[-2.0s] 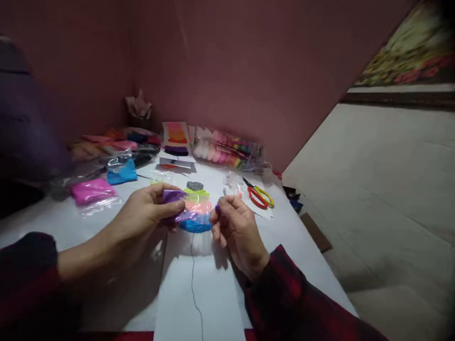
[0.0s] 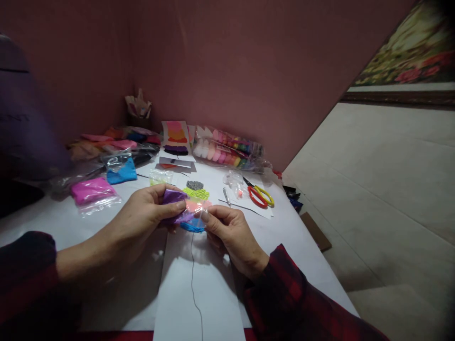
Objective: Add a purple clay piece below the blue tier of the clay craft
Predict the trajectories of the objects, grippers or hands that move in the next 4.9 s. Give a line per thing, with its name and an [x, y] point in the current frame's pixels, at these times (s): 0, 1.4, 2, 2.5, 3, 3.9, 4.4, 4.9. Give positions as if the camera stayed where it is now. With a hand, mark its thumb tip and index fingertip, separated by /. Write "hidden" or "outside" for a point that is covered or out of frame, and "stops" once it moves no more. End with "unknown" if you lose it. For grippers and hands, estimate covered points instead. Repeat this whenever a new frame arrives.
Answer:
left hand: [192, 203]/[188, 200] [194, 207]/[190, 205] [201, 215]/[194, 204] [199, 212]/[193, 204] [199, 208]/[193, 208] [197, 202]/[193, 207] [198, 203]/[194, 209] [193, 199]/[191, 208]
right hand: [200, 210]/[200, 226] [202, 222]/[191, 213] [202, 212]/[194, 205] [200, 212]/[192, 208] [202, 210]/[193, 210] [198, 214]/[189, 208] [195, 218]/[191, 209] [200, 211]/[197, 205]

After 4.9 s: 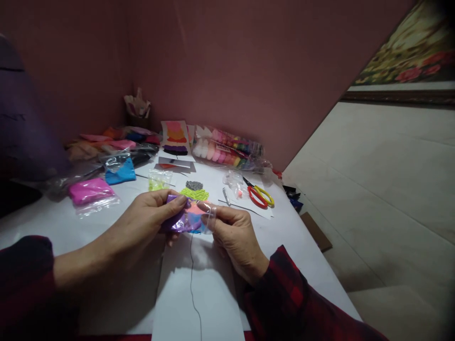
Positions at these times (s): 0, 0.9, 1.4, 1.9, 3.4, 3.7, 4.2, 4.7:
clear bag of purple clay: [183, 213] [185, 207] [186, 208] [172, 193] [173, 192] [175, 193] [181, 203] [182, 192]
left hand: [192, 200]/[191, 209] [197, 206]/[194, 205] [196, 198]/[192, 208] [186, 197]/[176, 193] [187, 197]/[174, 196] [188, 200]/[181, 196] [199, 212]/[194, 204] [193, 202]/[185, 191]
right hand: [199, 213]/[196, 205] [200, 212]/[196, 204] [197, 218]/[191, 207] [220, 202]/[206, 199] [220, 194]/[208, 204] [219, 203]/[219, 201] [200, 211]/[193, 210] [206, 209]/[202, 208]

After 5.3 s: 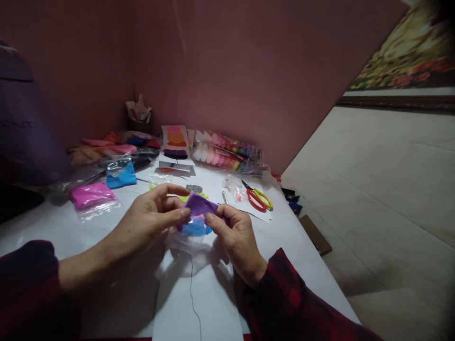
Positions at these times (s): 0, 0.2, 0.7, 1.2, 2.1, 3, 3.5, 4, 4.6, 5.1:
clear bag of purple clay: [197, 214] [205, 204] [207, 216] [209, 220] [197, 246] [200, 255] [207, 261] [195, 255] [210, 255] [203, 252]
left hand: [196, 209]/[192, 195] [196, 198]/[194, 194] [197, 213]/[194, 213] [193, 200]/[187, 199] [197, 228]/[206, 221] [204, 240]/[206, 229] [200, 251]/[204, 246] [189, 254]/[204, 238] [207, 240]/[212, 233] [205, 240]/[209, 231]
right hand: [205, 215]/[215, 229] [217, 205]/[221, 218] [216, 202]/[212, 206] [210, 207]/[215, 218] [210, 205]/[205, 208] [208, 210]/[211, 220] stops

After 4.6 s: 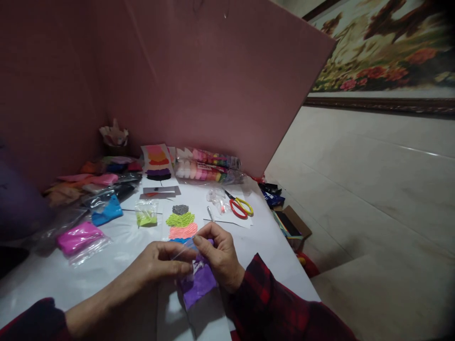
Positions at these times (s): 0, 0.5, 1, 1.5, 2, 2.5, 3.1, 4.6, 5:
clear bag of purple clay: [197, 278] [191, 278] [194, 276] [184, 276] [192, 278] [184, 274] [190, 280] [187, 267] [183, 262]
left hand: [193, 267]/[197, 259] [192, 269]/[195, 258] [198, 271]/[190, 273] [191, 266]/[200, 257] [199, 275]/[197, 275] [189, 274]/[193, 265] [193, 286]/[201, 283] [190, 260]/[198, 254] [187, 255]/[189, 249]

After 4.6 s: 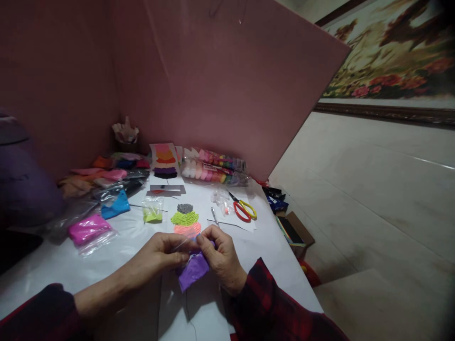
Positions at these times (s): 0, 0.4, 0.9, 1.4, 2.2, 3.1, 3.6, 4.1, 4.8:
clear bag of purple clay: [191, 265] [188, 260] [188, 266] [194, 275] [191, 252] [188, 251] [188, 245] [188, 249] [191, 246]
left hand: [195, 259]/[203, 253] [193, 253]/[194, 247] [193, 261]/[194, 252] [194, 275]/[199, 280] [201, 257]/[197, 251] [195, 250]/[188, 254] [196, 246]/[192, 239] [191, 254]/[185, 250] [195, 242]/[194, 238]
right hand: [198, 236]/[202, 247] [200, 232]/[200, 245] [196, 236]/[197, 245] [198, 237]/[202, 247] [205, 227]/[201, 236] [196, 238]/[199, 251] [198, 234]/[201, 247] [196, 238]/[199, 251] [200, 233]/[205, 246]

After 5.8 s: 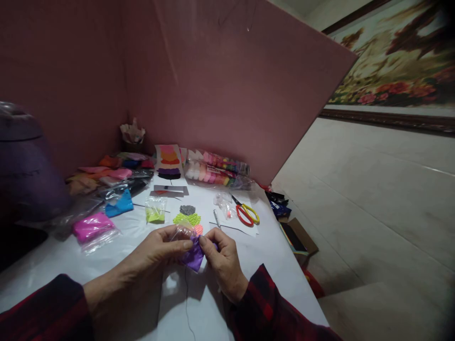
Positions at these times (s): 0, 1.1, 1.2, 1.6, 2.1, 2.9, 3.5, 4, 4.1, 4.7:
left hand: [197, 241]/[195, 237] [195, 252]/[191, 239] [196, 249]/[194, 236] [196, 249]/[192, 248] [197, 246]/[190, 241] [196, 244]/[191, 240] [195, 246]/[191, 234] [196, 238]/[194, 236] [195, 239]/[193, 238] [198, 247]/[186, 247]

